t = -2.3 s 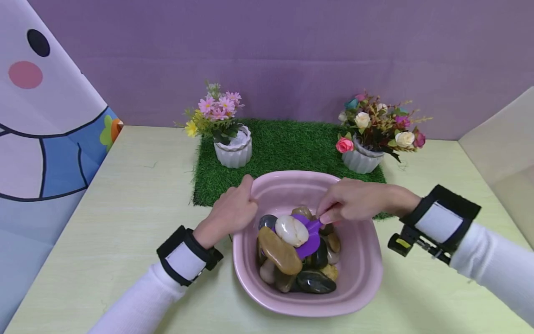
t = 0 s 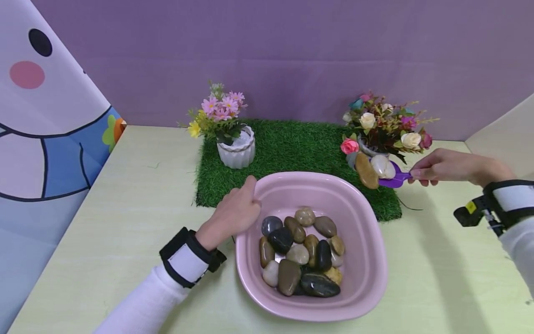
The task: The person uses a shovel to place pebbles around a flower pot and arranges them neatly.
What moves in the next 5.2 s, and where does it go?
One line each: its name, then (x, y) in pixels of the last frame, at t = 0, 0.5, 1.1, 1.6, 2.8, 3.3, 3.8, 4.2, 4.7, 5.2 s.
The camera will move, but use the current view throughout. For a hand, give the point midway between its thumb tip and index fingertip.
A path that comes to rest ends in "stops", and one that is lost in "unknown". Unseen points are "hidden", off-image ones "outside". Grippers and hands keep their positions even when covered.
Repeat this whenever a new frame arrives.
purple shovel: (395, 176) (393, 182) (391, 187) (390, 190) (397, 186) (392, 179) (387, 172) (347, 201) (332, 205) (338, 208)
white oval pebble: (382, 167) (380, 172) (380, 178) (377, 181) stops
long tan pebble: (366, 171) (364, 175) (363, 179) (360, 182) stops
right hand: (399, 177) (396, 183) (395, 189) (393, 193) (408, 188) unknown

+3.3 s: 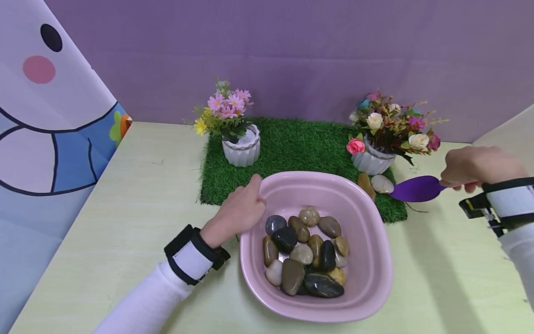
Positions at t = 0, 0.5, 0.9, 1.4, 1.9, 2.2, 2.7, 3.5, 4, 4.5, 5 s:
purple shovel: (399, 181) (393, 173) (352, 202) (337, 205) (343, 209) (336, 207) (338, 208) (332, 215) (331, 233) (329, 236) (336, 238)
gray-brown pebble: (330, 226) (330, 226) (330, 226) (330, 226) (326, 232) (325, 232) (322, 234) (321, 234) (312, 232) (307, 232) (315, 237)
golden-brown oval pebble: (315, 250) (315, 250) (315, 250) (315, 250) (315, 250) (315, 250) (316, 252) (315, 253) (315, 256) (317, 257) (321, 262)

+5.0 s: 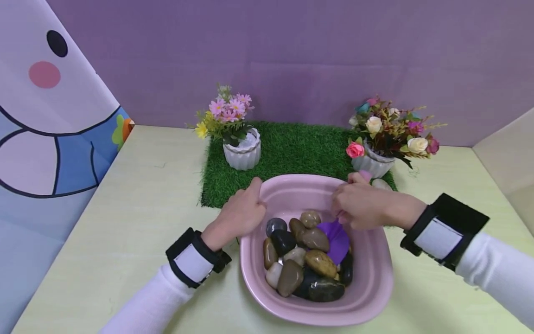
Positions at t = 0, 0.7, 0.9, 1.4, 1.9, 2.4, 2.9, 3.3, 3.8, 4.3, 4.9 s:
purple shovel: (336, 241) (335, 241) (337, 243) (344, 250) (342, 262) (338, 256) (340, 246) (351, 225) (359, 205) (374, 189) (387, 177)
gray-brown pebble: (315, 239) (315, 242) (316, 244) (327, 249) (323, 262) (319, 251) (321, 240) (332, 215) (341, 194) (355, 175) (372, 163)
golden-brown oval pebble: (321, 264) (320, 265) (320, 267) (334, 273) (330, 288) (325, 276) (325, 265) (334, 238) (341, 215) (353, 194) (366, 177)
right hand: (330, 219) (331, 218) (332, 219) (335, 227) (340, 240) (337, 235) (338, 224) (349, 204) (359, 189) (375, 177) (390, 169)

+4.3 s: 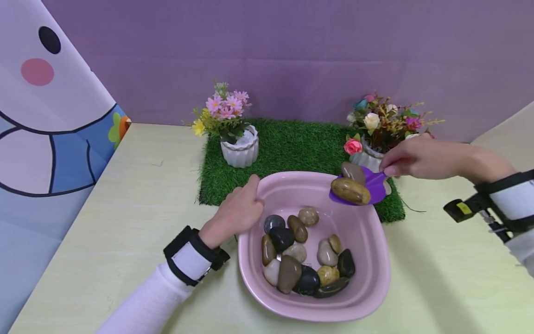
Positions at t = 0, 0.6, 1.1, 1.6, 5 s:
purple shovel: (371, 186) (385, 174) (393, 172) hidden (385, 188)
gray-brown pebble: (353, 173) (370, 160) (378, 158) hidden (357, 176)
golden-brown oval pebble: (350, 191) (363, 174) (371, 169) hidden (345, 178)
right hand: (372, 174) (388, 166) (397, 167) unknown

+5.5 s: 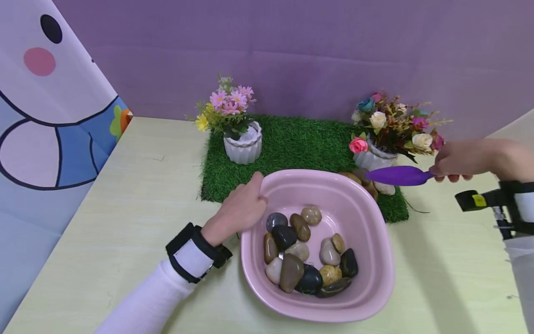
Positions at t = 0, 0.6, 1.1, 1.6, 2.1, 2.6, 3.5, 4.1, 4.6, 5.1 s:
purple shovel: (375, 186) (356, 184) (339, 192) (329, 191) (330, 194) (333, 195) (332, 201) (330, 211) (326, 206) (328, 217)

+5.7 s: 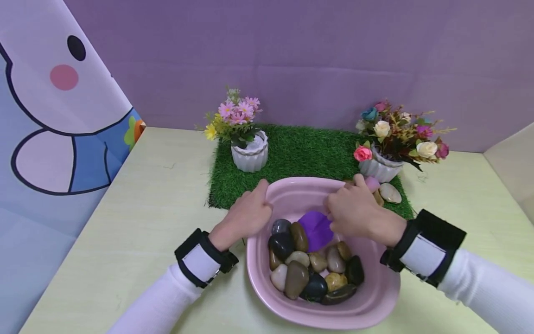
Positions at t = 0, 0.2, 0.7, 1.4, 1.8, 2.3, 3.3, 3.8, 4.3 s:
purple shovel: (315, 230) (312, 232) (308, 226) (297, 233) (298, 233) (297, 231) (309, 256) (320, 233) (349, 195)
black angular pebble: (280, 245) (279, 247) (279, 248) (278, 252) (278, 252) (277, 253) (289, 276) (298, 243) (322, 197)
brown oval pebble: (299, 237) (294, 236) (292, 230) (295, 241) (295, 242) (294, 243) (310, 269) (322, 242) (345, 201)
right hand: (326, 218) (322, 218) (317, 208) (307, 217) (307, 218) (308, 217) (317, 238) (334, 217) (360, 187)

